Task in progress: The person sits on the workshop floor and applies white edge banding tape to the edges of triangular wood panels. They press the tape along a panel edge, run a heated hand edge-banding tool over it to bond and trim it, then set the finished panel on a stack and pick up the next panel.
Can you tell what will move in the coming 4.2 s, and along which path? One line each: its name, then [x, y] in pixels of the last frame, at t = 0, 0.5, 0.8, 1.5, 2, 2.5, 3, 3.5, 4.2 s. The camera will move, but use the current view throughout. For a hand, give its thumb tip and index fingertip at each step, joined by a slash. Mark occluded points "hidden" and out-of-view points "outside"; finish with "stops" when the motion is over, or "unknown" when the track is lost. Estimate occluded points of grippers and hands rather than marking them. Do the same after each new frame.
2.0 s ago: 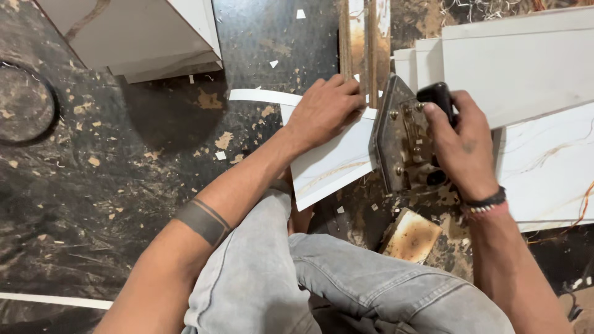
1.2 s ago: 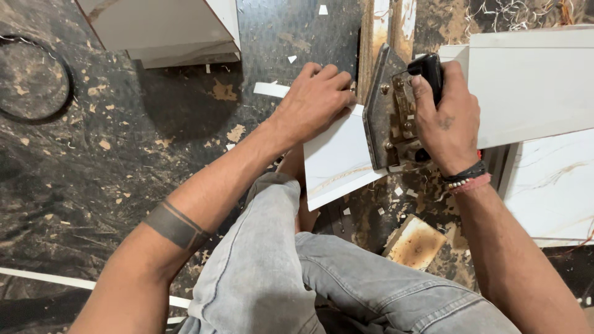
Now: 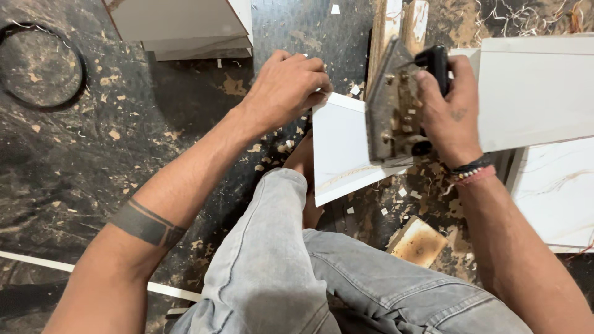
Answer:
metal iron with black handle: [401, 107] [399, 106] [364, 95] [331, 87] [318, 87] [323, 86] [328, 85] [329, 86] [348, 92]
tapered white laminated wooden box: [347, 148] [347, 149] [327, 156] stops
short white edge banding strip: [345, 101] [345, 102] [328, 95] [309, 88] hidden hidden hidden hidden [309, 91]
small white banding offcut: hidden hidden hidden hidden [288, 70] [256, 121] [208, 164] stops
left hand: [320, 99]/[323, 92] [322, 98]/[324, 91] [322, 97]/[322, 87] [305, 86]/[302, 84] [303, 73]/[303, 54] [249, 122]/[247, 115] [268, 119]/[272, 108] [268, 101]/[277, 98] [300, 87]/[302, 83]
right hand: [423, 70]/[435, 66] [422, 72]/[433, 67] [384, 60]/[395, 54] [354, 48]/[370, 46] [344, 45]/[360, 45] [344, 47]/[360, 42] [346, 46]/[363, 40] [344, 46]/[359, 39] [360, 56]/[375, 48]

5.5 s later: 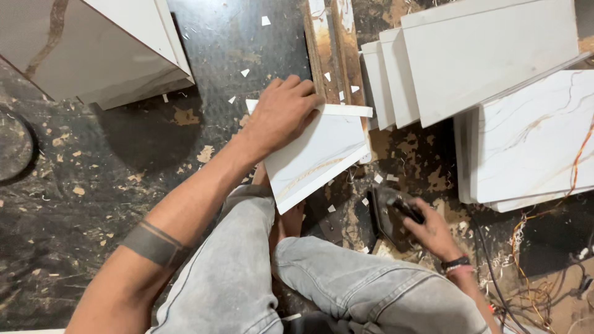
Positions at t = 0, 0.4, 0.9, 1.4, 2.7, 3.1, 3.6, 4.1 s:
short white edge banding strip: [327, 109] [324, 110] [322, 110] [277, 104] [330, 113] [307, 110] stops
small brown sandpaper piece: hidden [379, 140] hidden hidden hidden hidden hidden [355, 98]
left hand: [317, 110]/[321, 103] [308, 112]/[309, 104] [308, 113]/[312, 103] [354, 94]/[337, 90] [333, 91]/[311, 87] [287, 80]/[268, 87] [273, 86]/[251, 115] [276, 81]/[258, 105]
right hand: [402, 220]/[405, 205] [386, 157]/[388, 143] [351, 111]/[350, 105] [355, 110]/[354, 102] [338, 76]/[339, 104] [335, 78]/[338, 87] [328, 61]/[321, 78] [360, 59]/[343, 83]

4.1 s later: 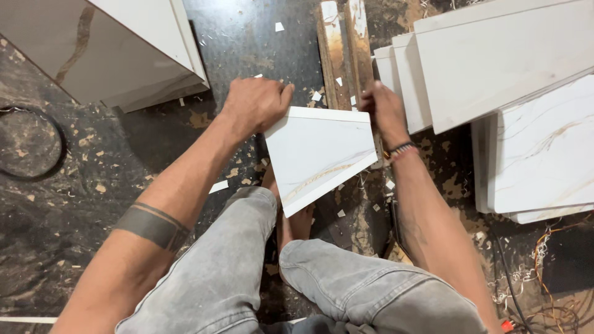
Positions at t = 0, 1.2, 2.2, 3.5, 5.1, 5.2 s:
tapered white laminated wooden box: [317, 153] [315, 152] [308, 155] [305, 146] [313, 142] [313, 142]
long white edge banding tape: [32, 320] [32, 320] [32, 320] [32, 320] [32, 320] outside
left hand: [288, 85]/[271, 108] [291, 84]/[277, 105] [280, 86]/[273, 101] [256, 155]/[253, 126] [159, 327]/[162, 306] [173, 323]/[176, 301]
right hand: [372, 63]/[355, 86] [336, 77]/[338, 78] [328, 73]/[329, 82] [381, 180]/[389, 152] unknown

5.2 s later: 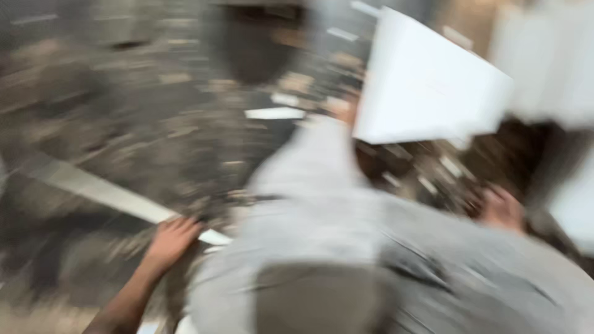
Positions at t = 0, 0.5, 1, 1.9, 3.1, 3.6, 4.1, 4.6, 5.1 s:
long white edge banding tape: [144, 209] hidden hidden [362, 96] [321, 113] [244, 150] [554, 250] [563, 248] [578, 199]
black power cord with plug: hidden outside [406, 332] hidden hidden hidden hidden hidden hidden
left hand: [204, 229]/[210, 212] [361, 179]/[376, 169] [366, 173]/[380, 165] [277, 101]/[290, 85] [352, 113]/[358, 106] [379, 109]/[382, 101] [408, 137]/[406, 136] [420, 131]/[411, 129] [432, 123]/[421, 106]
right hand: [498, 191]/[503, 186] [443, 324]/[443, 321] [404, 325]/[422, 329] [477, 263]/[494, 264] [546, 241]/[477, 212] [568, 243]/[488, 209] [531, 202]/[465, 178] [524, 207]/[465, 191] [533, 204]/[467, 203]

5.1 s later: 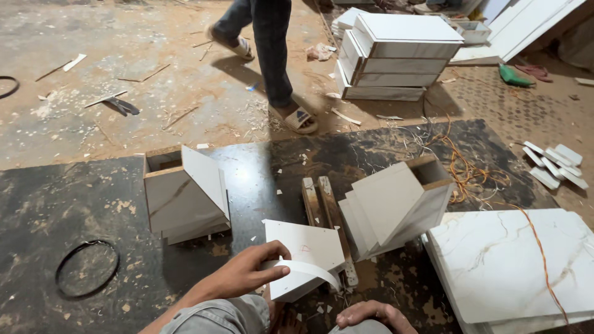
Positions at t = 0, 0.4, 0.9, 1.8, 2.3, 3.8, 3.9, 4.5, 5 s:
long white edge banding tape: [304, 267] [308, 268] [304, 264] [331, 286] [327, 296] [201, 242] [202, 240] [197, 243] [216, 251]
left hand: [288, 268]/[286, 263] [286, 268]/[288, 262] [286, 266]/[289, 260] [315, 290]/[323, 276] [306, 298]/[316, 284] [268, 240]/[277, 227] [269, 239]/[277, 228] [267, 238]/[274, 228] [314, 237]/[318, 228]
right hand: [391, 302]/[357, 320] [389, 303]/[359, 318] [380, 290]/[354, 302] [430, 321]/[396, 322] [382, 298]/[366, 294] [337, 240]/[338, 235] stops

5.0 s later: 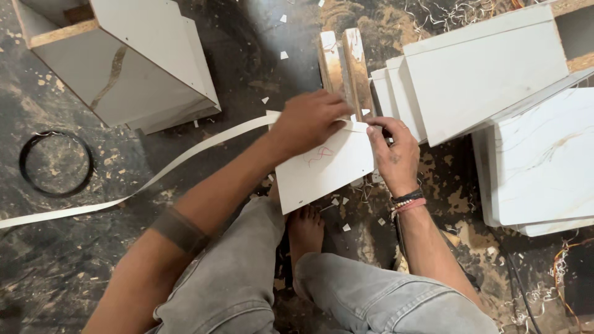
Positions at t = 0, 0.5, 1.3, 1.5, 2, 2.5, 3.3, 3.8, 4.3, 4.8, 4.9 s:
metal iron with black handle: hidden [453, 257] [413, 234] [422, 212] [395, 164] [375, 151] [309, 126] [289, 123] [356, 128] [291, 123] [282, 122]
long white edge banding tape: [204, 145] [200, 132] [198, 130] [197, 131] [194, 131] [186, 133] [152, 142] [151, 143] [155, 136] [148, 142] [148, 142]
black power cord with plug: hidden hidden hidden hidden [413, 236] [411, 225] [378, 192] [365, 187] [420, 188] [368, 186] [362, 185]
left hand: [339, 125]/[345, 112] [338, 131]/[345, 119] [344, 128]/[349, 119] [345, 128]/[350, 120] [351, 127]/[353, 118] [339, 121]/[338, 114] [280, 115]/[281, 108] stops
right hand: [370, 128]/[371, 121] [372, 131]/[375, 118] [424, 223]/[429, 220] [446, 191]/[448, 200] [405, 120]/[425, 137] [387, 103]/[410, 120] [322, 69]/[341, 89] [309, 69]/[325, 82] [375, 79]/[388, 95] [312, 67]/[330, 81] [302, 65]/[321, 79]

